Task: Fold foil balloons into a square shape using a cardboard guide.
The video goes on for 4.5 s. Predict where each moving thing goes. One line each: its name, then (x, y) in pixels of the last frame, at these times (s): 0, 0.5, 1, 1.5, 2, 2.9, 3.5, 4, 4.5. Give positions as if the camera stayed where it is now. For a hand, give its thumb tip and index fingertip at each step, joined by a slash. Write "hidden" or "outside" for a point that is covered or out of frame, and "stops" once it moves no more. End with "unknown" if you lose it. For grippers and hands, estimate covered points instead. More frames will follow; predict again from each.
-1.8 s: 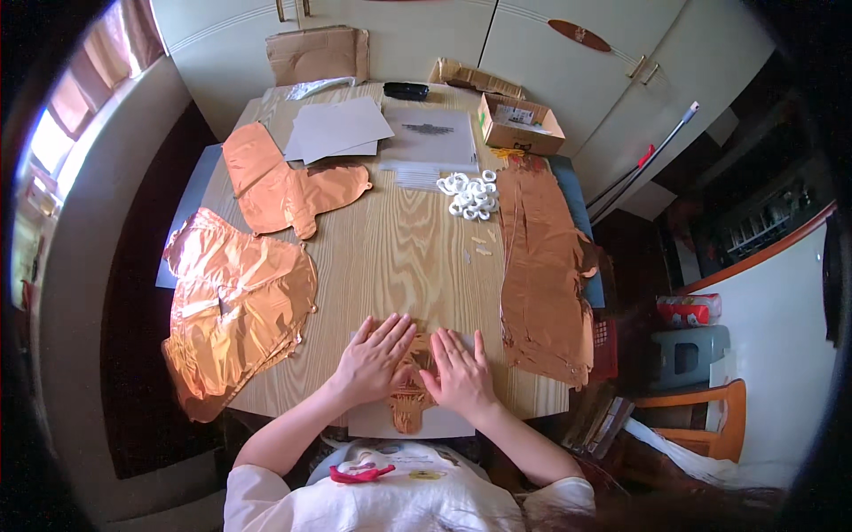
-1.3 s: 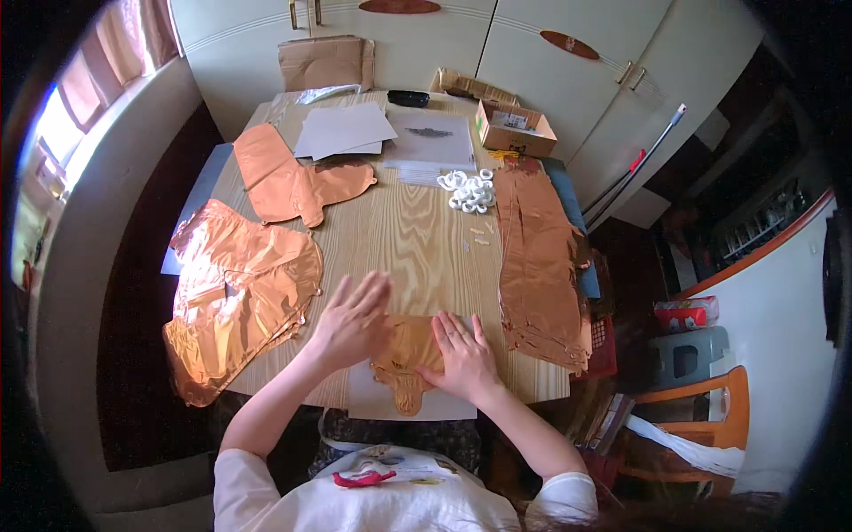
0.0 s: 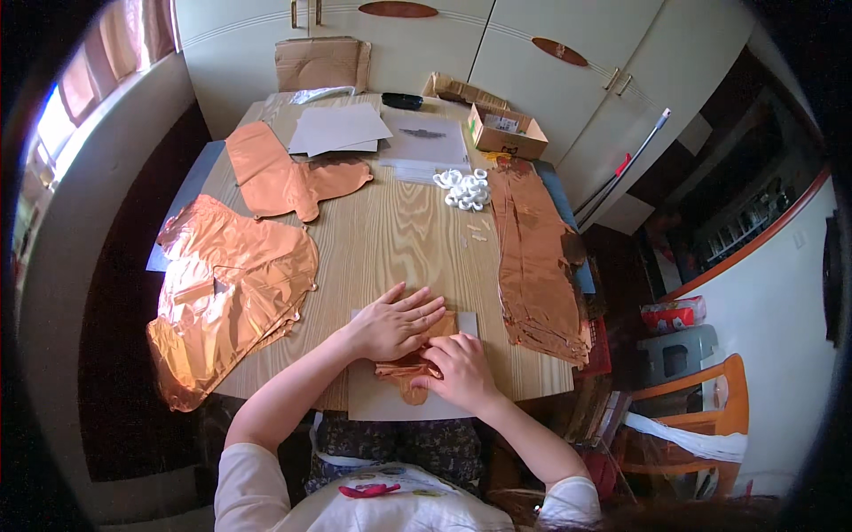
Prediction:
right hand: (415, 379)/(425, 353) (427, 357)/(426, 352) (438, 369)/(429, 368) (419, 371)/(412, 375) (418, 372)/(405, 364) (420, 357)/(422, 354) (425, 367)/(428, 367) (412, 419)/(425, 374) (419, 378)/(423, 368)

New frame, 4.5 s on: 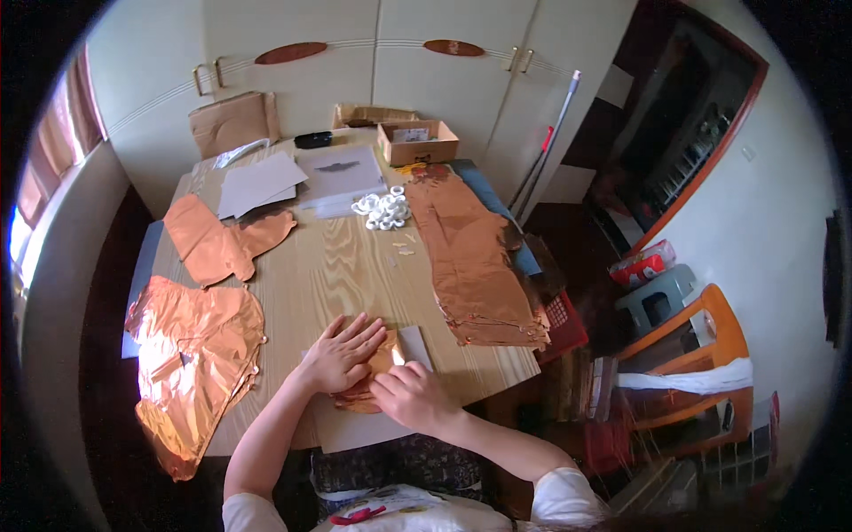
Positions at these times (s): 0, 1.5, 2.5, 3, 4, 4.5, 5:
grey cardboard guide sheet: (374, 392) (374, 392) (374, 392) (374, 392) (374, 392) (374, 392) (400, 412)
left hand: (367, 367)/(381, 329) (381, 378)/(395, 350) (385, 381)/(377, 332) (372, 385)/(348, 329) (385, 371)/(376, 327) (386, 372)/(377, 329) (387, 375)/(382, 333)
right hand: (380, 400)/(381, 390) (386, 385)/(382, 362) (384, 375)/(386, 343) (387, 383)/(385, 336) (392, 380)/(388, 334) (394, 412)/(389, 363) (431, 446)/(420, 437)

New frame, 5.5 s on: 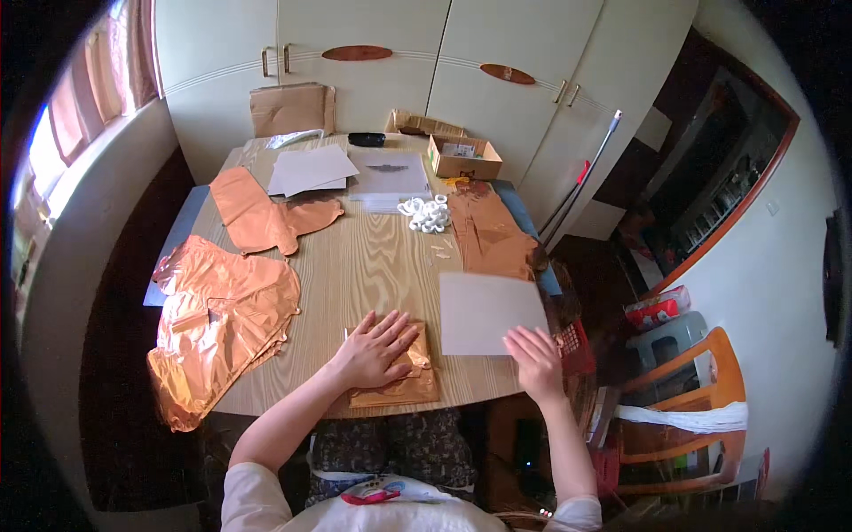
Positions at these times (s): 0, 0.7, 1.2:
right hand: (517, 351)/(508, 341) (406, 347)/(408, 313) (408, 355)/(408, 320)

